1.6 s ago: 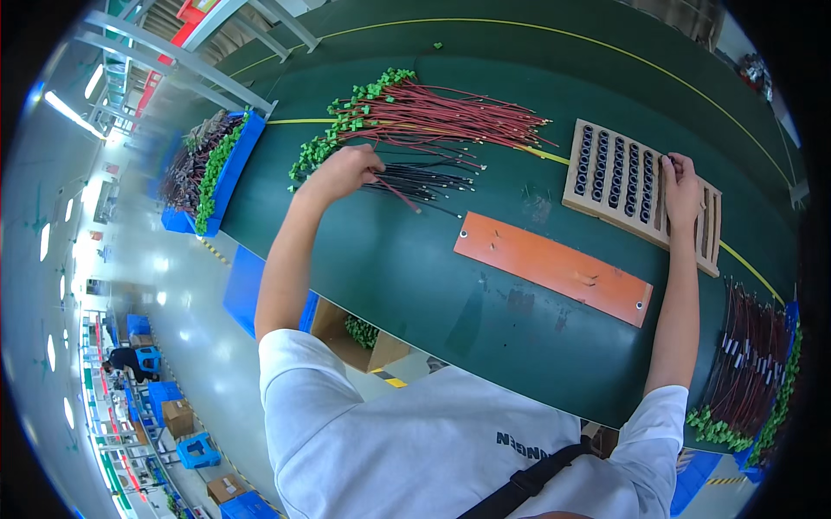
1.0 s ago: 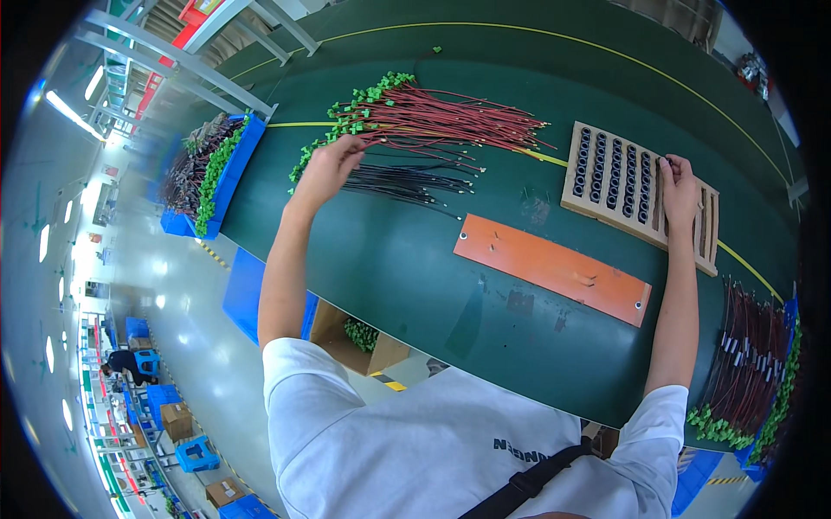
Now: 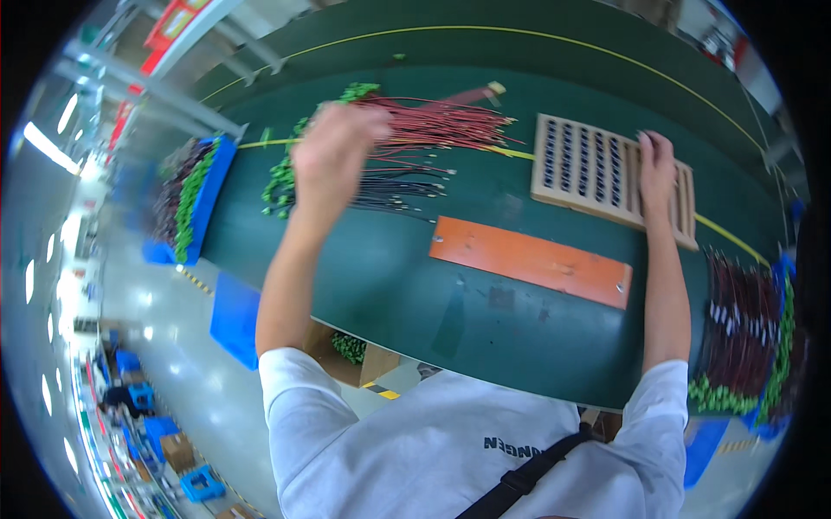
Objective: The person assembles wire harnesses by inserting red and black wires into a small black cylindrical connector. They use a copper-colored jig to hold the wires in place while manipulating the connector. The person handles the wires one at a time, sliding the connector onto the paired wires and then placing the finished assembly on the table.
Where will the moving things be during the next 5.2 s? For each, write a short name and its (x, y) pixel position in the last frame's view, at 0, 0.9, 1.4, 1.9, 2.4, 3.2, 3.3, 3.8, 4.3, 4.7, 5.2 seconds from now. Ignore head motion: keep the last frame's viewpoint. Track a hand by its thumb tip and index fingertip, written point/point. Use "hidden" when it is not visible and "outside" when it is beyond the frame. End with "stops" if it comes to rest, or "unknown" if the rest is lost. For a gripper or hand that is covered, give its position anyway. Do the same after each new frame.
red and black wire pair with green plugs: (379, 119) (510, 254) (514, 258) (570, 249) (572, 277) (563, 265) (563, 267) (560, 264) (561, 264) (549, 264) (543, 261)
black cylindrical connector: (644, 136) (620, 243) (593, 250) (652, 239) (541, 271) (519, 258) stops
left hand: (376, 131)/(378, 128) (541, 256)/(542, 252) (544, 268)/(549, 261) (526, 269)/(530, 264) (496, 282)/(510, 245) (453, 250)/(459, 216) (448, 247)/(453, 212) (446, 240)/(449, 211) (465, 272)/(468, 254) (448, 254)/(454, 239) (456, 256)/(464, 225)
right hand: (644, 136)/(646, 131) (624, 247)/(622, 230) (603, 249)/(599, 228) (660, 238)/(649, 223) (547, 278)/(537, 261) (522, 262)/(512, 251) (519, 261)/(509, 250) (518, 256)/(508, 244) (519, 255)/(510, 244) (516, 257)/(508, 245) (515, 258)/(506, 249)

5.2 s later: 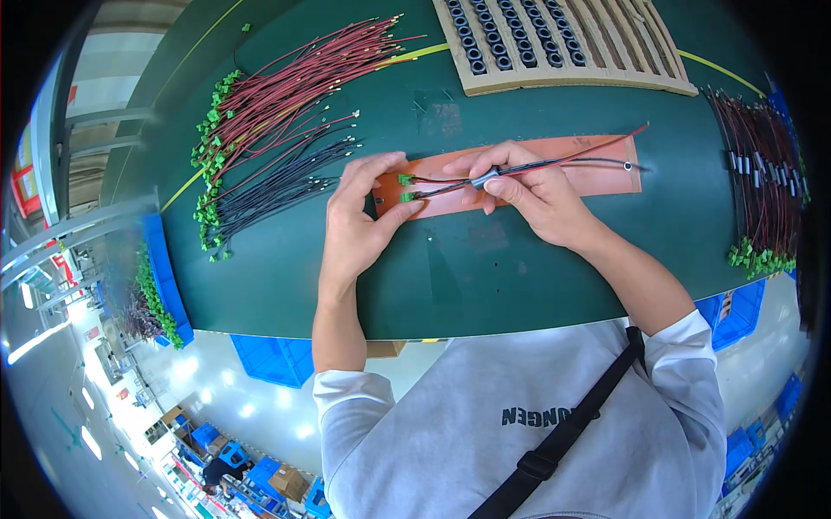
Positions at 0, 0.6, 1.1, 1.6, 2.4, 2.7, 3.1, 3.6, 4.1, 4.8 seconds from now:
red and black wire pair with green plugs: (526, 167) (483, 168) (456, 162) (435, 191) (447, 168) (452, 156) (447, 136) (443, 143) (447, 155) (459, 178)
black cylindrical connector: (484, 179) (474, 188) (463, 185) (463, 196) (476, 194) (476, 190) (479, 178) (480, 174) (479, 172) (484, 179)
left hand: (415, 201)/(406, 163) (419, 197)/(414, 163) (446, 199)/(461, 177) (403, 206)/(411, 175) (315, 200)/(313, 192) (332, 192)/(330, 186) (440, 184)/(428, 168) (436, 193)/(423, 189) (446, 202)/(437, 207) (487, 191)/(474, 162)
right hand: (488, 180)/(472, 173) (468, 198)/(457, 180) (465, 200)/(467, 199) (467, 195)/(461, 193) (463, 179)/(466, 184) (469, 172)/(466, 177) (478, 152)/(471, 167) (476, 147)/(471, 164) (477, 146)/(472, 164) (491, 176)/(485, 162)

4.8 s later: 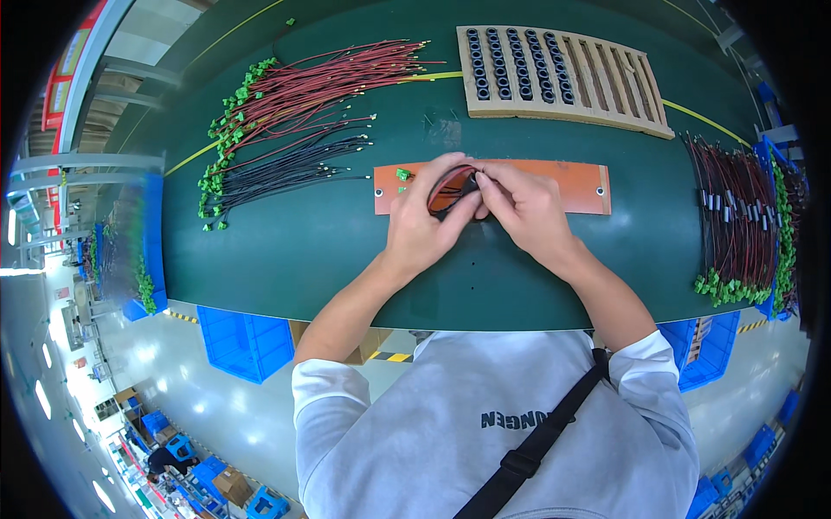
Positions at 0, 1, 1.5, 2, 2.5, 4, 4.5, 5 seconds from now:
red and black wire pair with green plugs: (452, 182) (490, 183) (489, 185) (491, 184) (494, 190) (492, 187) (505, 184) (514, 187)
black cylindrical connector: (473, 186) (481, 185) (481, 186) (484, 185) (486, 188) (490, 188) (508, 185) (518, 187)
left hand: (474, 196)/(467, 169) (512, 187)/(515, 183) (514, 186)/(516, 184) (520, 185)/(520, 185) (443, 130)/(452, 122) (482, 198)/(487, 189) (501, 192)/(503, 184) (513, 191)/(516, 171)
right hand: (479, 183)/(475, 171) (548, 180)/(544, 173) (542, 180)/(538, 177) (540, 178)/(536, 176) (552, 181)/(560, 187) (553, 185)/(564, 191) (556, 187)/(568, 191) (581, 181)/(592, 191)

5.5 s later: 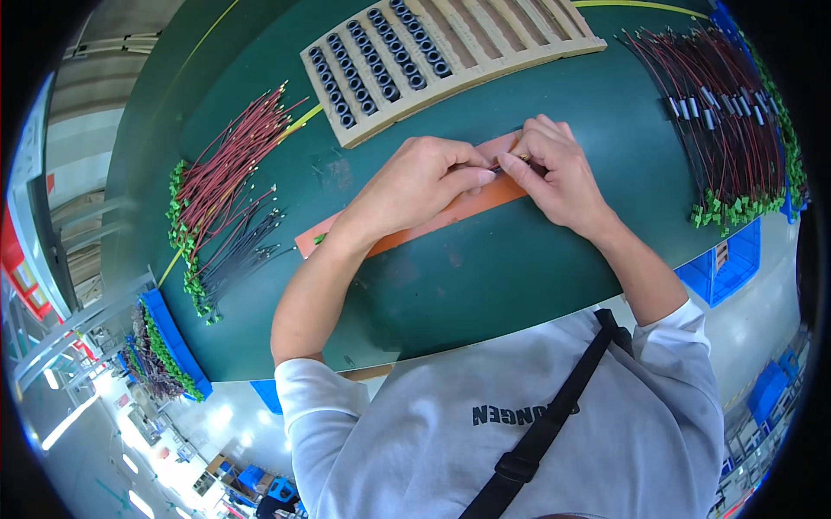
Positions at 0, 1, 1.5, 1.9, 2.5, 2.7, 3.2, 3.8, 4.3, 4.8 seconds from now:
red and black wire pair with green plugs: (454, 175) (466, 184) (429, 194) (423, 198) (432, 206) (436, 205) (427, 203) stops
black cylindrical connector: (475, 170) (485, 173) (425, 193) (420, 199) (432, 206) (435, 206) (425, 206) stops
left hand: (482, 175)/(481, 175) (486, 172)/(484, 179) (431, 206)/(435, 183) (422, 214)/(427, 191) (431, 216)/(437, 199) (435, 217)/(439, 200) (428, 216)/(433, 197) (425, 212)/(433, 189) (424, 215)/(431, 200) (428, 222)/(431, 198)
right hand: (505, 159)/(523, 166) (493, 154)/(518, 162) (493, 162)/(521, 158) (490, 147)/(514, 151) (488, 139)/(510, 144) (486, 136)/(510, 143) (464, 129)/(461, 139) (469, 133)/(444, 152) (475, 134)/(455, 157) (469, 115)/(445, 135)

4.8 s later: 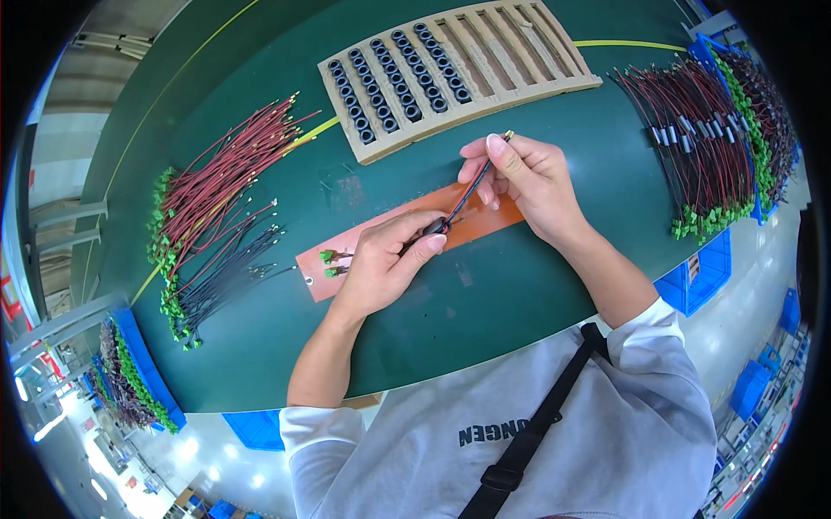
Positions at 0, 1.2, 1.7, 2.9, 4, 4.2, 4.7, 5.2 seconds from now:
red and black wire pair with green plugs: (441, 224) (407, 233) (730, 134) hidden hidden hidden hidden hidden
black cylindrical connector: (436, 227) (402, 241) (729, 126) hidden hidden hidden hidden hidden
red and black wire pair with green plugs: hidden hidden hidden (202, 264) (116, 323) (92, 357) (391, 261) (387, 243)
black cylindrical connector: (464, 96) (464, 96) (464, 96) (464, 96) (491, 54) (495, 47) (512, 175) (509, 169)
left hand: (441, 242)/(443, 219) (407, 258)/(374, 201) (465, 278)/(489, 272) (222, 267)/(221, 254) (102, 331)/(96, 324) (84, 364)/(75, 357) (408, 260)/(412, 247) (431, 229)/(433, 221)
right hand: (492, 140)/(464, 157) (425, 251)/(406, 233) (723, 128)/(724, 125) (462, 89)/(479, 78) (505, 43)/(503, 45) (507, 39)/(494, 35) (527, 129)/(480, 152) (523, 142)/(490, 140)

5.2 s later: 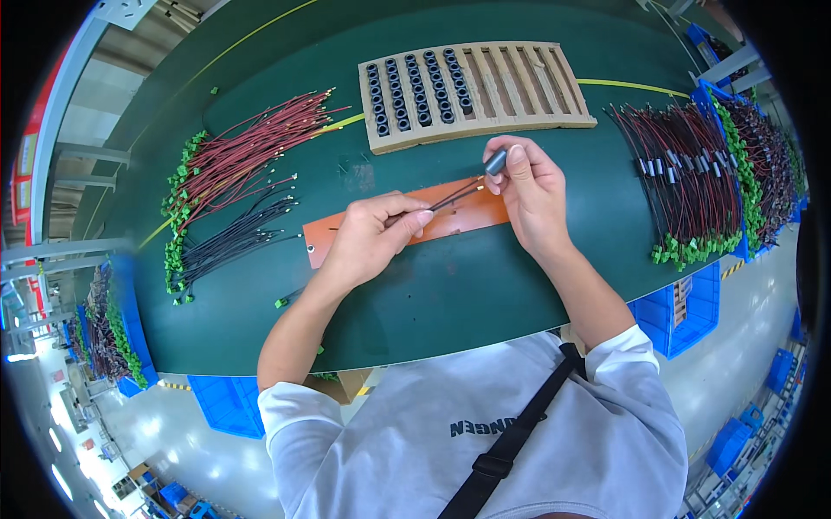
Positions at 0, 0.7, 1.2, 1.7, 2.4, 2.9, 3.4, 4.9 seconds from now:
red and black wire pair with green plugs: (387, 223) (392, 219) (440, 202) (433, 216) (427, 194) (422, 197) (420, 200) (421, 207)
black cylindrical connector: (495, 162) (454, 189) (522, 140) (392, 234) (383, 211) (379, 213) (379, 215) (373, 224)
left hand: (426, 217)/(430, 212) (425, 210)/(426, 187) (404, 245)/(411, 240) (368, 259)/(368, 221) (323, 243)/(318, 221) (336, 241)/(321, 222) (336, 259)/(328, 246) (330, 248)/(329, 235)
right hand: (512, 148)/(486, 146) (474, 171)/(453, 170) (538, 128)/(510, 133) (411, 214)/(390, 219) (401, 197)/(382, 195) (397, 202)/(381, 203) (399, 204)/(384, 204) (390, 219)/(379, 219)

